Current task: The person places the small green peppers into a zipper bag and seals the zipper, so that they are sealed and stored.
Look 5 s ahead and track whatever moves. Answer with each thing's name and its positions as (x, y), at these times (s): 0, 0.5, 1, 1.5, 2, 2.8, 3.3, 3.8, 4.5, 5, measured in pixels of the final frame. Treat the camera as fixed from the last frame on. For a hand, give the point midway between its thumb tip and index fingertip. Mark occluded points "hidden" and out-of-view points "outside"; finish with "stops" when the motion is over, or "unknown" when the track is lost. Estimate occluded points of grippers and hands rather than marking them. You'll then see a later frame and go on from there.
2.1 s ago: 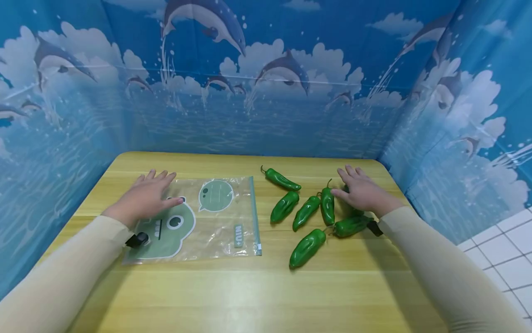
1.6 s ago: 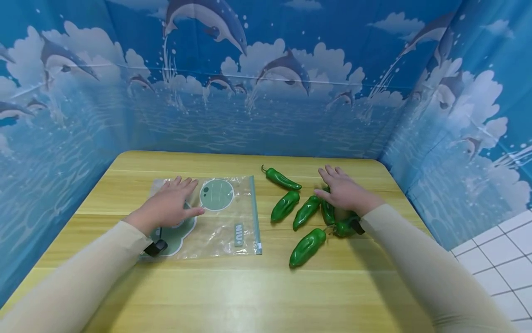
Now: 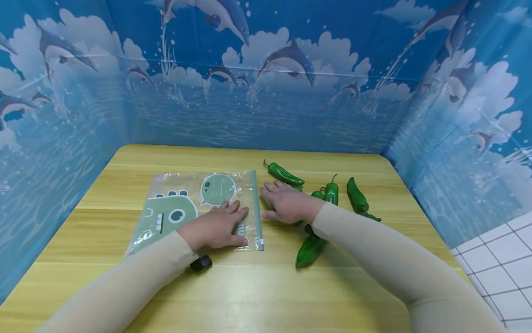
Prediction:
large glossy green pepper: (310, 250) (315, 252) (321, 256) (326, 261) stops

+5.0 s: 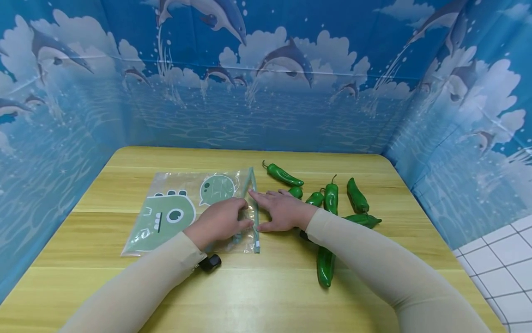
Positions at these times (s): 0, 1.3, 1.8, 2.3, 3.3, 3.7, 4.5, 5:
left hand: (258, 215) (255, 211) (249, 211) (252, 213) (243, 200) (244, 205) (240, 210) unknown

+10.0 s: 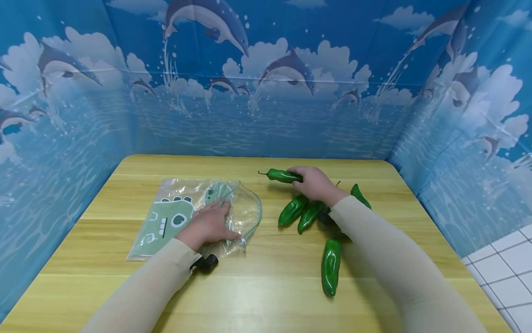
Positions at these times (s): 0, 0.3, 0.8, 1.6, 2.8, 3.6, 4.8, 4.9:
clear zipper bag with green cartoon print: (197, 217) (197, 217) (195, 214) (194, 212) (204, 207) (200, 206) stops
green pepper with curved stem: (285, 177) (276, 189) (267, 204) (253, 217) (246, 223) (242, 221) (239, 226) (239, 226)
right hand: (297, 177) (288, 187) (280, 201) (267, 214) (260, 218) (258, 215) (250, 223) (249, 224)

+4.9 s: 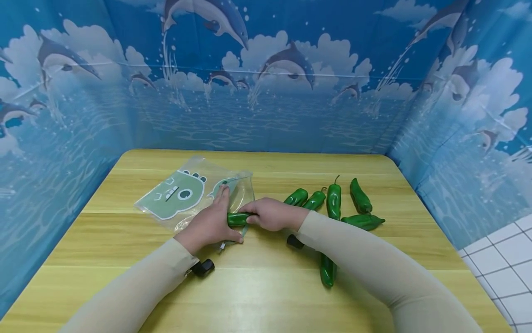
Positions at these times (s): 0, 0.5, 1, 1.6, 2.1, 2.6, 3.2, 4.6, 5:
left hand: (245, 212) (240, 212) (243, 213) (244, 208) (245, 206) (246, 203) (240, 209) (242, 202) (243, 201)

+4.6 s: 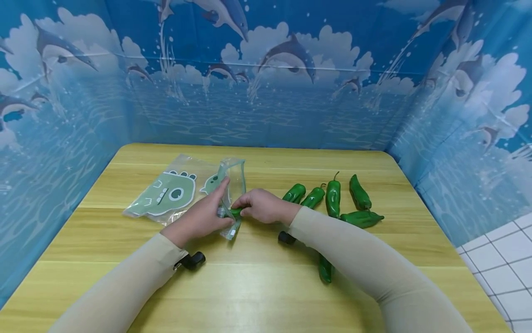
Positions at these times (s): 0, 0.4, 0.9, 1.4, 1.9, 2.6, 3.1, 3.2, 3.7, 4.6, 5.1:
plump green pepper: (293, 195) (293, 195) (293, 195) (293, 195) (286, 199) (286, 199) (286, 198) (286, 198) (285, 198) (285, 199) (269, 190)
right hand: (243, 213) (247, 210) (262, 196) (286, 191) (304, 190) (304, 193) (304, 193) (304, 193) (304, 193) (303, 192) (289, 187)

